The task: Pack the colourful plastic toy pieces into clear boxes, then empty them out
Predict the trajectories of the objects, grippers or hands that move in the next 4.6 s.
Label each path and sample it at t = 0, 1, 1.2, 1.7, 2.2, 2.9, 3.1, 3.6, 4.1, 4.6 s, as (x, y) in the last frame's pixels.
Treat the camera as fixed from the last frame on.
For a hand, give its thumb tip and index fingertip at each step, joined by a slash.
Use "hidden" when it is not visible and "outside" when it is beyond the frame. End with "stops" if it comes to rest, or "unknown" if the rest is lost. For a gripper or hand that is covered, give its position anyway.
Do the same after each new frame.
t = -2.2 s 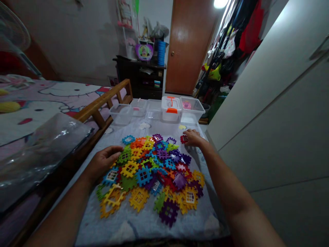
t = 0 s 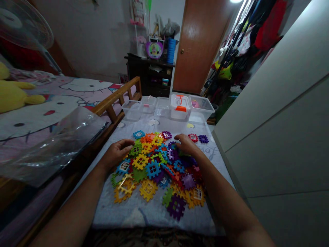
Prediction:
purple toy tile with pink window: (167, 135) (168, 138) (172, 136) (167, 138) (171, 138) (172, 137) (174, 132) (172, 152) (180, 135) (181, 135)
right hand: (176, 143)/(173, 139) (170, 141)/(167, 141) (174, 137)/(169, 134) (166, 143)/(162, 136) (170, 142)/(171, 134) (168, 142)/(174, 136) (174, 140)/(173, 131) (175, 162)/(167, 148) (180, 141)/(176, 131) (182, 141)/(180, 131)

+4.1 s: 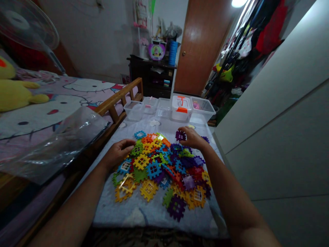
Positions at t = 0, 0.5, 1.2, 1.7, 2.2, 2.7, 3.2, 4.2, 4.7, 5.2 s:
dark purple open-frame toy tile: hidden hidden hidden hidden hidden (176, 150) (197, 144) (188, 148) (190, 144) (187, 148)
right hand: (181, 142)/(177, 132) (183, 142)/(181, 132) (186, 135)/(185, 129) (184, 142)/(181, 135) (184, 142)/(180, 132) (177, 156)/(172, 146) (198, 150)/(194, 139) (191, 149)/(188, 148) (195, 145)/(192, 142) (188, 153)/(188, 147)

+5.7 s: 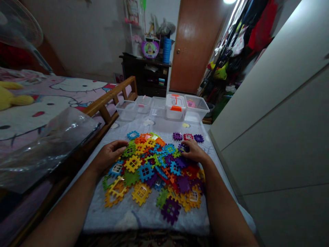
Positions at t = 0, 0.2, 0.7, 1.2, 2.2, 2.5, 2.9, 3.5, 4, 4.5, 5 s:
dark purple open-frame toy tile: (183, 148) (195, 142) (192, 148) (191, 148) (202, 135) (198, 136) stops
left hand: (128, 148)/(128, 145) (128, 149)/(128, 145) (128, 148)/(128, 145) (128, 148)/(129, 145) (129, 148)/(129, 145) (128, 148)/(128, 145) (129, 148)/(128, 145) (128, 148)/(128, 145) (127, 147)/(127, 144) (141, 155)/(145, 150) (167, 189)/(171, 177)
right hand: (184, 154)/(181, 144) (193, 148)/(191, 137) (195, 153)/(189, 143) (194, 153)/(189, 144) (202, 141)/(200, 133) (200, 141)/(197, 134) (199, 144)/(195, 135) (200, 143)/(198, 131) (179, 150)/(176, 146) (181, 150)/(178, 147) (180, 148)/(178, 149)

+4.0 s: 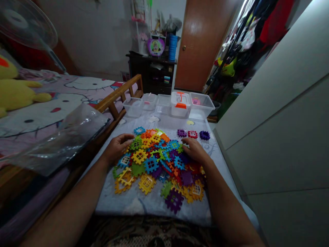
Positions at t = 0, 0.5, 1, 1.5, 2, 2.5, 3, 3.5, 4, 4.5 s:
left hand: (134, 141)/(134, 139) (147, 149)/(150, 144) (171, 181)/(175, 171) (162, 163)/(167, 161) (146, 131)/(149, 128) (153, 135)/(157, 130) (150, 140)/(158, 138) (145, 149)/(149, 144) (132, 135)/(133, 135) (132, 137)/(132, 136)
right hand: (183, 147)/(180, 143) (184, 147)/(182, 144) (184, 145)/(182, 145) (180, 144)/(176, 138) (180, 147)/(174, 141) (174, 142)/(170, 140) (168, 141)/(164, 135) (170, 146)/(166, 141) (191, 148)/(186, 142) (184, 150)/(183, 140)

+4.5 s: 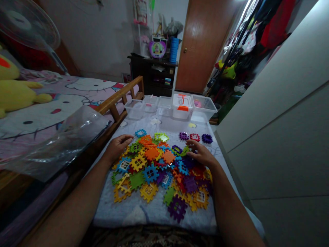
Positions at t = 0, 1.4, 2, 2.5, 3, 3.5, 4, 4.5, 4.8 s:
left hand: (133, 139)/(134, 139) (133, 140)/(132, 139) (173, 215)/(184, 184) (180, 223)/(188, 205) (181, 208)/(183, 195) (167, 190)/(175, 181) (165, 177)/(168, 174) (134, 131)/(140, 129) (141, 135)/(142, 128)
right hand: (187, 154)/(185, 143) (198, 151)/(198, 148) stops

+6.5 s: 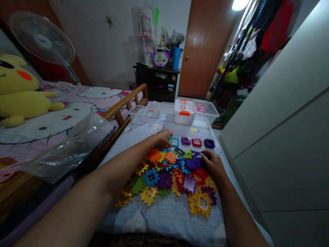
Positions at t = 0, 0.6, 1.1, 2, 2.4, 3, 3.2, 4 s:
left hand: (169, 147)/(172, 137) (174, 142)/(175, 137) (167, 145)/(171, 139) (173, 144)/(175, 135) (160, 147)/(163, 143) (161, 151)/(164, 151) stops

